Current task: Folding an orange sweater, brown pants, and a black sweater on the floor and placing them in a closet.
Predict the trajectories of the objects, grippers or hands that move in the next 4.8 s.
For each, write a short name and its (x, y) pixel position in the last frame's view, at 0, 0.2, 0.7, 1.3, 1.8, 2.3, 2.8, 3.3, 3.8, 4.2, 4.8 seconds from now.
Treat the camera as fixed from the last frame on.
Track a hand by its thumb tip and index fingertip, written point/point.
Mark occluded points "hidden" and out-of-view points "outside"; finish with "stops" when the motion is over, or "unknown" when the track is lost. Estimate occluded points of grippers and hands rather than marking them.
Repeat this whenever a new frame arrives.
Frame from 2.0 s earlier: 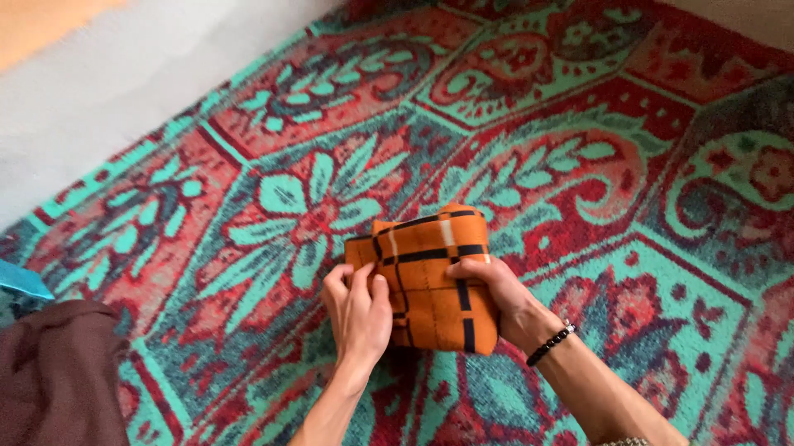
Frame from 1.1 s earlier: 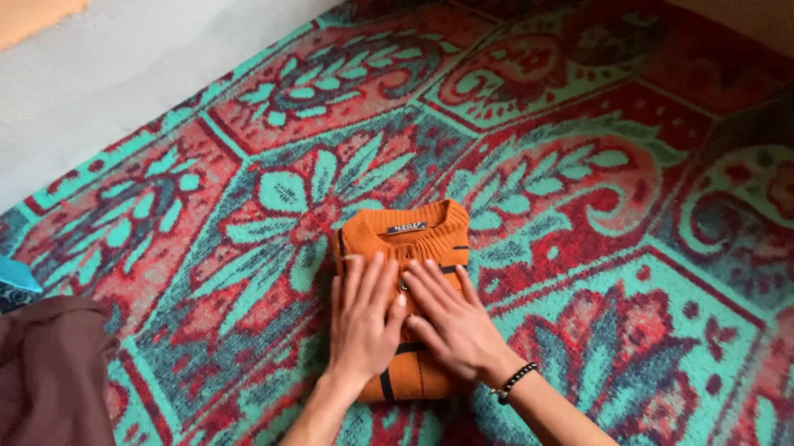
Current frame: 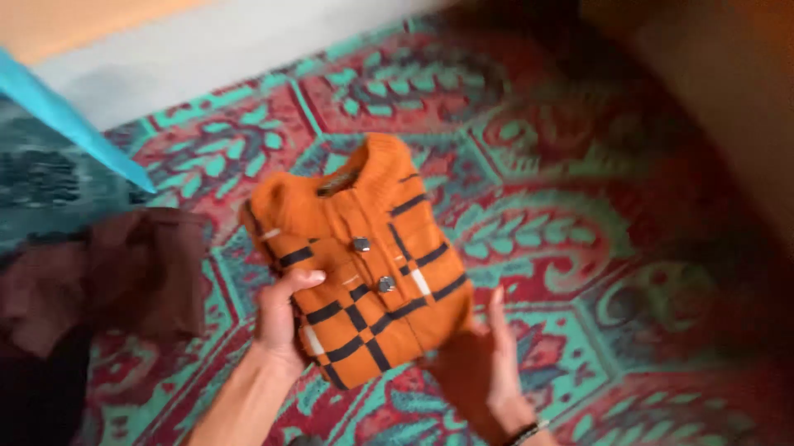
orange plaid sweater: (360, 260) (108, 142) hidden hidden hidden hidden hidden hidden hidden hidden hidden
left hand: (320, 277)/(333, 258) outside unknown
right hand: (498, 289)/(423, 282) (247, 172)/(197, 136) unknown

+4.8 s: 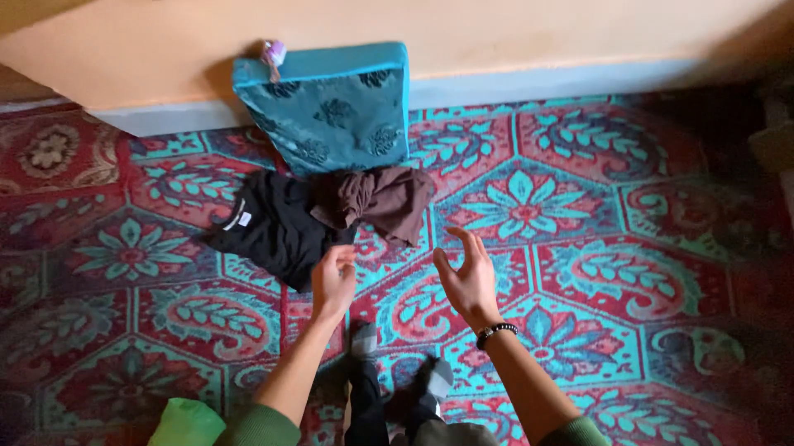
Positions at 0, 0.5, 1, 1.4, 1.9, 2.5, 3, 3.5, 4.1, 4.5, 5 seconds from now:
brown pants: (376, 201) (376, 201) (380, 200) (436, 182) (617, 268) (583, 281) (575, 280) (560, 288) (539, 312) (539, 298) (545, 317)
left hand: (348, 267)/(353, 250) (362, 263)/(361, 251) (361, 206)/(328, 199) (413, 161)/(399, 154) (543, 211)/(527, 193) (500, 235)/(511, 227) (504, 256)/(527, 244) (503, 251)/(510, 253) (512, 322)/(532, 316) (516, 322)/(538, 315) (511, 322)/(528, 321)
right hand: (435, 256)/(446, 230) (419, 250)/(433, 231) (398, 217)/(426, 212) (452, 201)/(460, 195) (631, 315)/(681, 332) (566, 292)/(582, 263) (571, 295)/(565, 292) (589, 322)/(587, 322) (553, 364)/(568, 365) (587, 332)/(609, 348) (592, 434)/(591, 444)

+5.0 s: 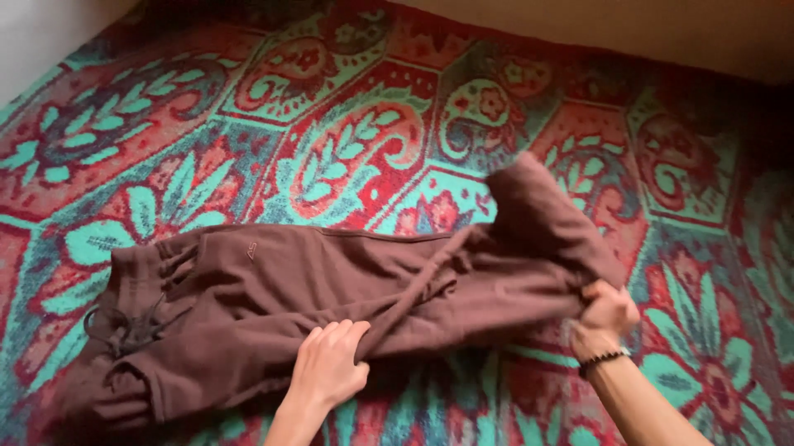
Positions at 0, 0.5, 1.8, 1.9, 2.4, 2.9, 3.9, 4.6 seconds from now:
brown pants: (354, 297) (373, 310) (378, 317) (380, 314) (344, 332) (344, 332) (392, 320) (372, 312)
left hand: (356, 367)/(364, 328) (351, 342)/(351, 336) (416, 323)/(412, 289) (416, 324)/(414, 287) (416, 325)/(412, 290) (418, 323)/(414, 288) (393, 298)/(404, 279) (282, 221)/(281, 208)
right hand: (588, 291)/(606, 300) (489, 298)/(486, 253) (572, 295)/(592, 311) (566, 298)/(566, 305) (452, 339)/(478, 319) (544, 281)/(551, 275) (505, 274)/(511, 245) (499, 228)/(506, 203)

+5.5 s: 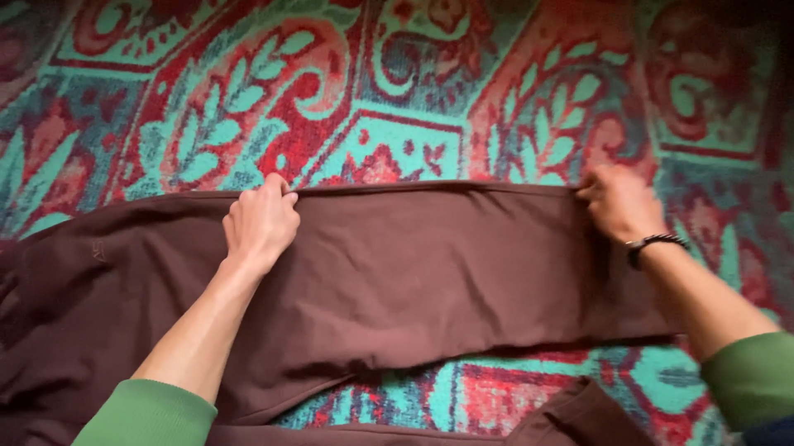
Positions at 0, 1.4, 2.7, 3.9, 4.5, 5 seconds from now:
brown pants: (335, 304) (338, 249) (321, 275) (202, 346) (209, 365) outside
left hand: (296, 198)/(286, 200) (317, 190)/(286, 156) (217, 265)/(195, 228) (49, 380)/(3, 356) outside outside
right hand: (590, 204)/(589, 189) (544, 161)/(558, 126) (298, 229)/(305, 184) (74, 322)/(24, 262) (217, 354)/(206, 315) outside

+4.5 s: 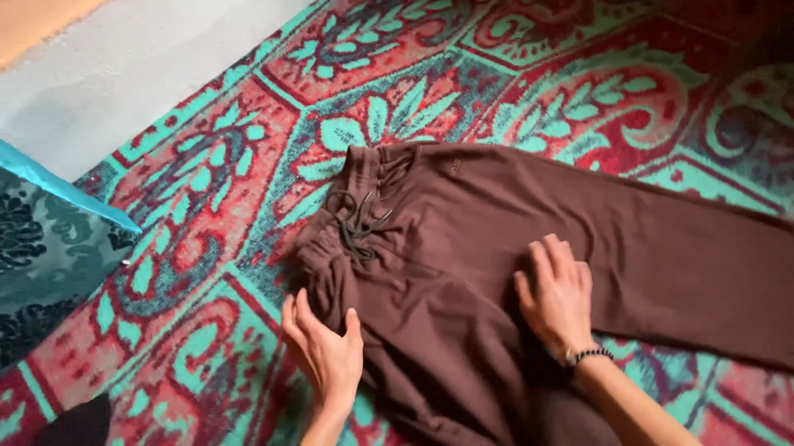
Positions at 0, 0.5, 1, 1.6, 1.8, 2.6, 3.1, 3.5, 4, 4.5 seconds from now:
brown pants: (533, 279) (520, 364) (486, 360) (550, 422) (559, 427) (577, 421) outside (571, 426) (547, 395) (573, 397)
left hand: (351, 313)/(301, 292) (314, 309)/(305, 314) (455, 439)/(473, 421) outside outside outside outside (398, 378)/(398, 330) (395, 338)/(400, 321) (459, 394)/(473, 358)
right hand: (521, 277)/(534, 247) outside/(459, 439) outside outside outside outside outside outside (428, 435)/(464, 386) (466, 417)/(486, 375)

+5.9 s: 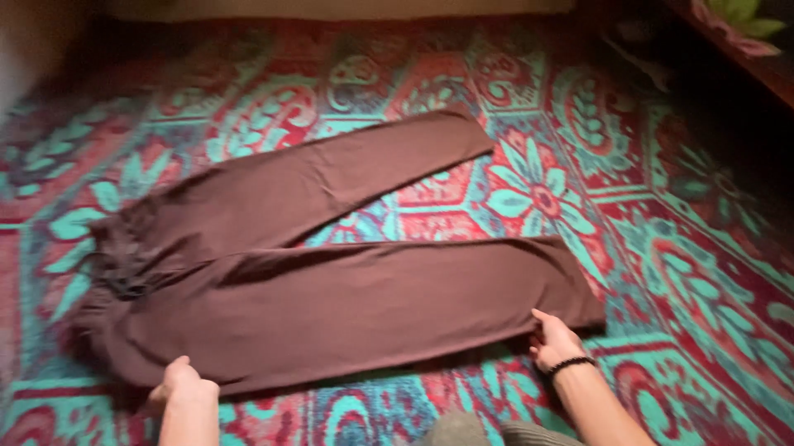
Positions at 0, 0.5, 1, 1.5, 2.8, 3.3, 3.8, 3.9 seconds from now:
brown pants: (329, 266) (296, 229) (323, 175) (317, 181) (333, 228) (267, 214) (254, 216) (254, 221)
left hand: (186, 358)/(169, 380) (88, 311)/(88, 327) (165, 138)/(175, 151) (186, 240)/(167, 269) (132, 282)/(106, 316) (109, 287)/(57, 303) (92, 282)/(77, 304) (102, 281)/(82, 304)
right hand: (531, 310)/(543, 321) (569, 208)/(575, 216) (468, 92)/(486, 100) (437, 166)/(446, 166) (310, 195)/(291, 177) (236, 201)/(230, 193) (143, 224)/(136, 204) (130, 217)/(143, 218)

